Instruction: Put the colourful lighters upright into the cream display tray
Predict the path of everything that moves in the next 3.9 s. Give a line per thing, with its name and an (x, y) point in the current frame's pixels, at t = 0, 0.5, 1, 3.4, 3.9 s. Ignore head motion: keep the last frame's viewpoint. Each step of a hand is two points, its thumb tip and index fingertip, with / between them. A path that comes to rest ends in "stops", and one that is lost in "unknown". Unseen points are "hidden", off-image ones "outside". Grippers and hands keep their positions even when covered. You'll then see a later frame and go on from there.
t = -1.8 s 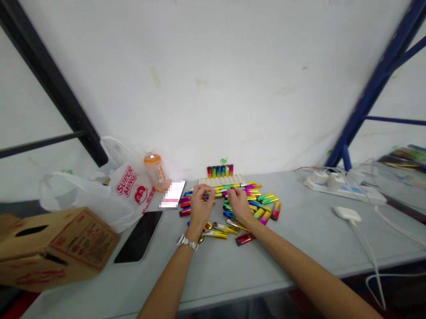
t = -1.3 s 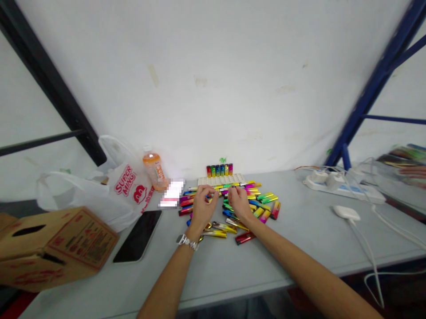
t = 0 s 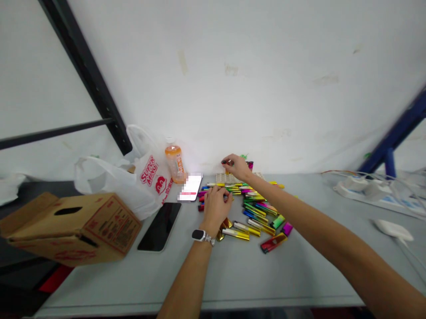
left hand: (230, 195)/(229, 197) (229, 198)/(227, 198) (229, 203)/(229, 200) (236, 195)/(236, 193) (232, 197)/(238, 195)

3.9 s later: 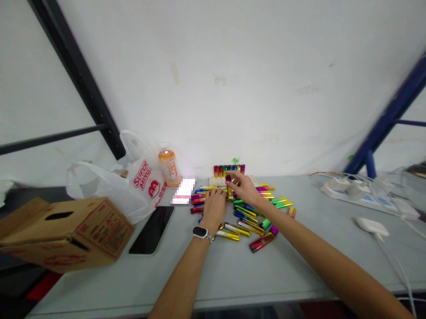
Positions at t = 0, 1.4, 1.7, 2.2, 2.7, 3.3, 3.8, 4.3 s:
magenta and gold lighter: (229, 184) (211, 172) stops
blue and gold lighter: hidden hidden (225, 193) (219, 188) (226, 196) (245, 197) (248, 199) hidden
left hand: (223, 200)/(229, 197) (225, 200)/(230, 194) (227, 197)/(229, 192) (224, 189)/(222, 185) (236, 196)/(234, 193) (237, 194)/(234, 184) (233, 192)/(232, 194) (231, 194)/(231, 197)
right hand: (226, 182)/(224, 176) (208, 169)/(210, 169) (211, 169)/(213, 170) (215, 172)/(211, 164) (231, 188)/(236, 198) (243, 184)/(243, 206) (243, 187)/(245, 203) unknown

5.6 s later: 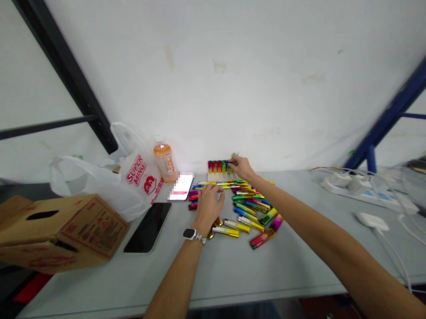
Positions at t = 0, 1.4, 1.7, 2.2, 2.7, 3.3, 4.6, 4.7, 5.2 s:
green and gold lighter: hidden (225, 186) (228, 185) (232, 188) (237, 192) (234, 185) (224, 167) stops
left hand: (222, 193)/(223, 194) (228, 188)/(223, 176) (233, 189)/(229, 184) (228, 188)/(230, 188) (228, 187)/(229, 189) (220, 191)/(221, 193) (222, 191)/(224, 188) (222, 190)/(224, 187) (226, 184)/(223, 181)
right hand: (230, 165)/(229, 165) (229, 171)/(228, 173) (236, 179)/(230, 200) (235, 186)/(238, 202) (235, 183)/(235, 199) (237, 179)/(231, 187) (222, 165)/(222, 164) (222, 164)/(222, 164) (233, 175)/(227, 167)

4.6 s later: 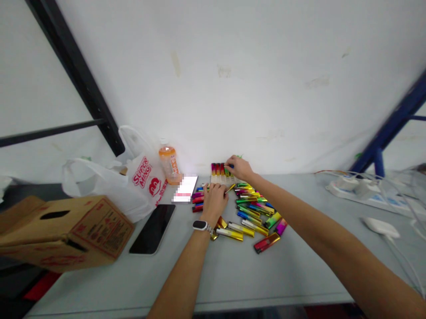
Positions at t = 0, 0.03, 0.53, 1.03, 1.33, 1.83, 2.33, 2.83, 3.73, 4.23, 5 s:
silver and gold lighter: (230, 188) (230, 188) (224, 186) (238, 188) (239, 190) (239, 191) (234, 186) (223, 169) stops
silver and gold lighter: hidden hidden hidden hidden hidden hidden hidden hidden hidden (215, 190) (226, 187)
left hand: (226, 193)/(227, 191) (226, 192)/(227, 190) (230, 186)/(227, 183) (212, 178)/(221, 181) (216, 179)/(224, 186) (223, 184)/(226, 191) (223, 189)/(223, 193) (220, 196)/(219, 195) (220, 197)/(222, 188) (207, 193)/(212, 188) (231, 186)/(232, 189)
right hand: (226, 167)/(225, 166) (226, 167)/(226, 166) (236, 178)/(231, 169) (232, 190)/(234, 200) (236, 192)/(240, 202) (237, 189)/(239, 199) (231, 184)/(231, 181) (223, 168)/(221, 165) (223, 167)/(221, 166) (219, 192)/(223, 191) (242, 190)/(242, 188)

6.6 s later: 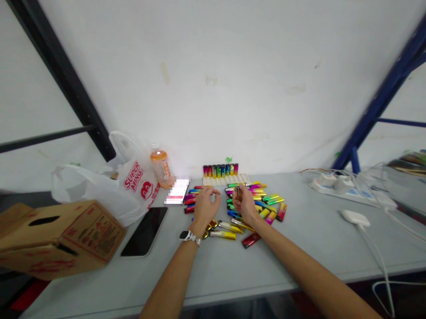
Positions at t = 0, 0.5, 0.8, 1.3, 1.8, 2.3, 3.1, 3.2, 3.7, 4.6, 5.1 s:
silver and gold lighter: (238, 191) (212, 177) (208, 172) stops
red and gold lighter: hidden hidden hidden (212, 199) (213, 185) (229, 185) (232, 189) (231, 189) (226, 188) (208, 174) (208, 175)
left hand: (216, 195)/(220, 195) (210, 201)/(212, 198) (211, 202)/(217, 198) (212, 201)/(218, 198) (211, 184)/(210, 180) (225, 193)/(222, 192) (218, 190)/(218, 194) (218, 190)/(218, 194) (217, 190)/(218, 195) (214, 197)/(215, 201) (213, 196)/(215, 198)
right hand: (238, 183)/(234, 196) (212, 177)/(210, 175) (209, 171)/(206, 169) (209, 170)/(208, 171) (218, 171)/(214, 176) (226, 180)/(229, 184) (231, 183)/(234, 196) (231, 185)/(233, 195) (227, 181)/(219, 188) (208, 172)/(206, 170) (206, 172)/(204, 171)

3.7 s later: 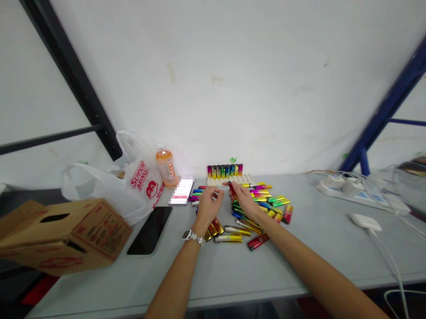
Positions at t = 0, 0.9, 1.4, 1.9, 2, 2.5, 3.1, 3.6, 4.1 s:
red and gold lighter: (232, 189) (213, 174) (213, 175) (214, 175) (214, 175) (219, 174) stops
red and gold lighter: hidden hidden hidden hidden hidden hidden (218, 198) (231, 194) (244, 195)
left hand: (223, 191)/(223, 195) (219, 197)/(220, 201) (218, 196)/(220, 198) (219, 195)/(220, 197) (219, 195)/(220, 197) (208, 187)/(215, 187) (198, 186)/(207, 187) (228, 186)/(227, 187) (221, 185)/(230, 191)
right hand: (233, 182)/(224, 188) (213, 172)/(211, 170) (211, 172)/(208, 171) (216, 171)/(214, 169) (217, 171)/(214, 169) (221, 180)/(219, 168) (224, 201)/(224, 198) (229, 199)/(230, 200) (242, 186)/(242, 202)

